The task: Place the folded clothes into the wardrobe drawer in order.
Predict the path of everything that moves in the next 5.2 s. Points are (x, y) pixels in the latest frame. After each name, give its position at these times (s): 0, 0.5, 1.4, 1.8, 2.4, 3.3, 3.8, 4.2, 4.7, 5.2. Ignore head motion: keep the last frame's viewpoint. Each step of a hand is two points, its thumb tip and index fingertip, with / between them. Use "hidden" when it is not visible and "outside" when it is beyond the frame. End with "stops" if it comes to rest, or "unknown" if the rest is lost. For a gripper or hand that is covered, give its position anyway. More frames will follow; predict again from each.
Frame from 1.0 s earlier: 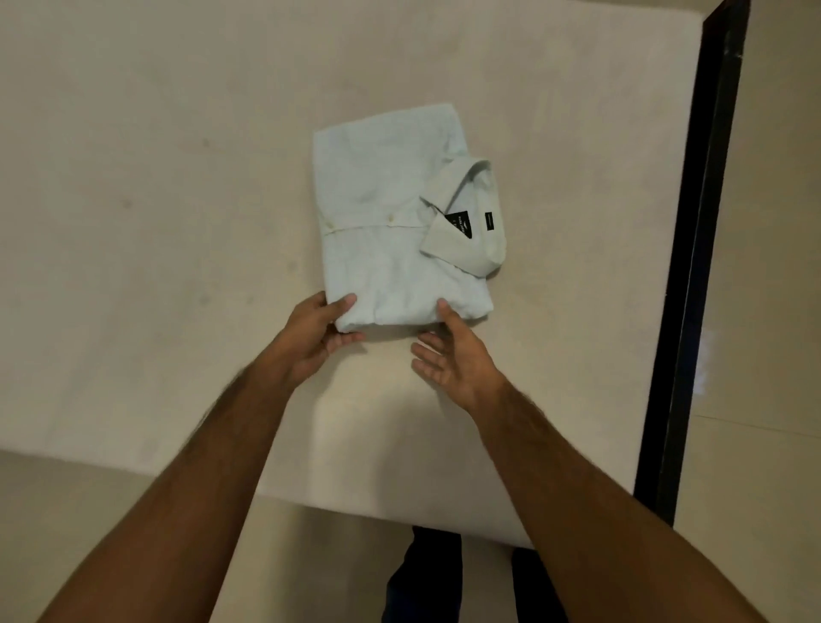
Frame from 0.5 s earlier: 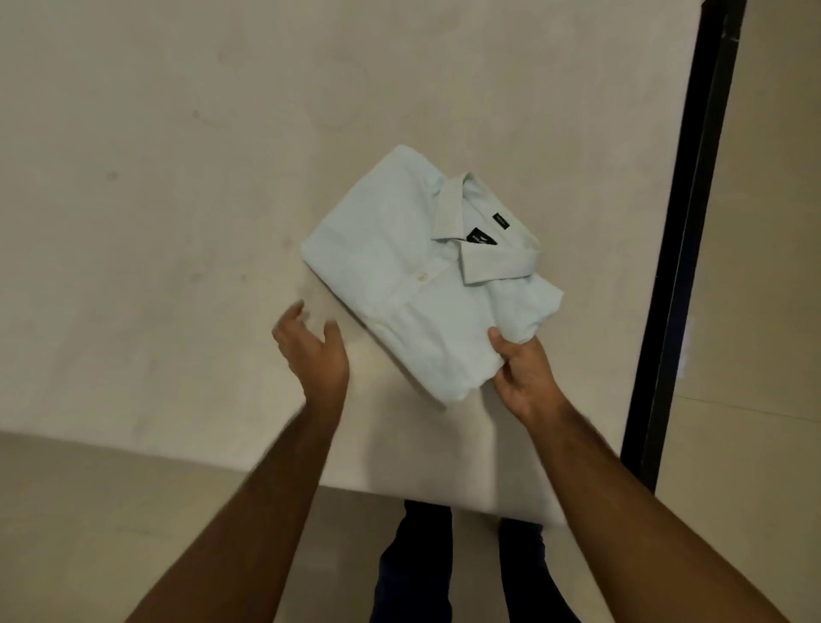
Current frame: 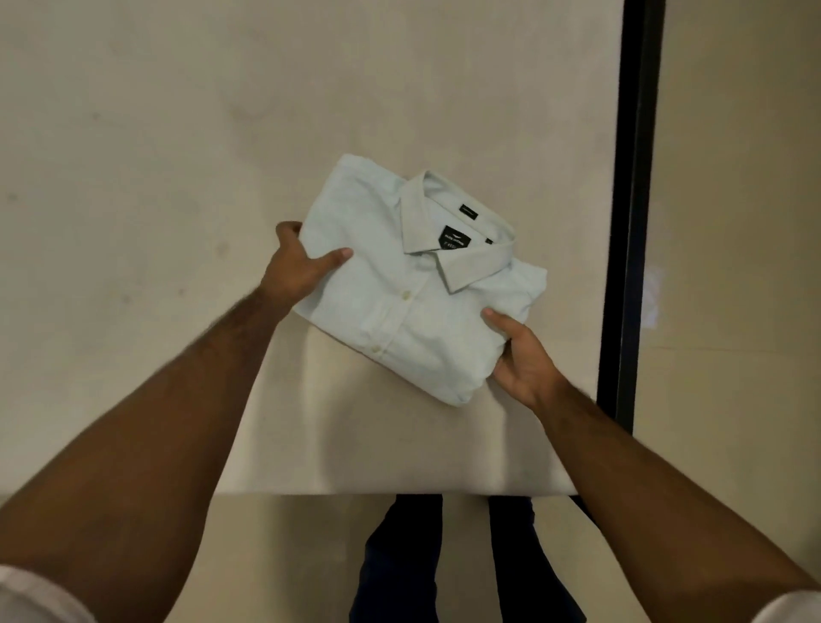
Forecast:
folded pale blue dress shirt: (413, 288) (518, 374) hidden hidden outside outside outside outside outside outside
left hand: (356, 250)/(312, 237) (446, 286)/(433, 271) unknown
right hand: (478, 316)/(471, 302) (611, 378)/(586, 366) unknown

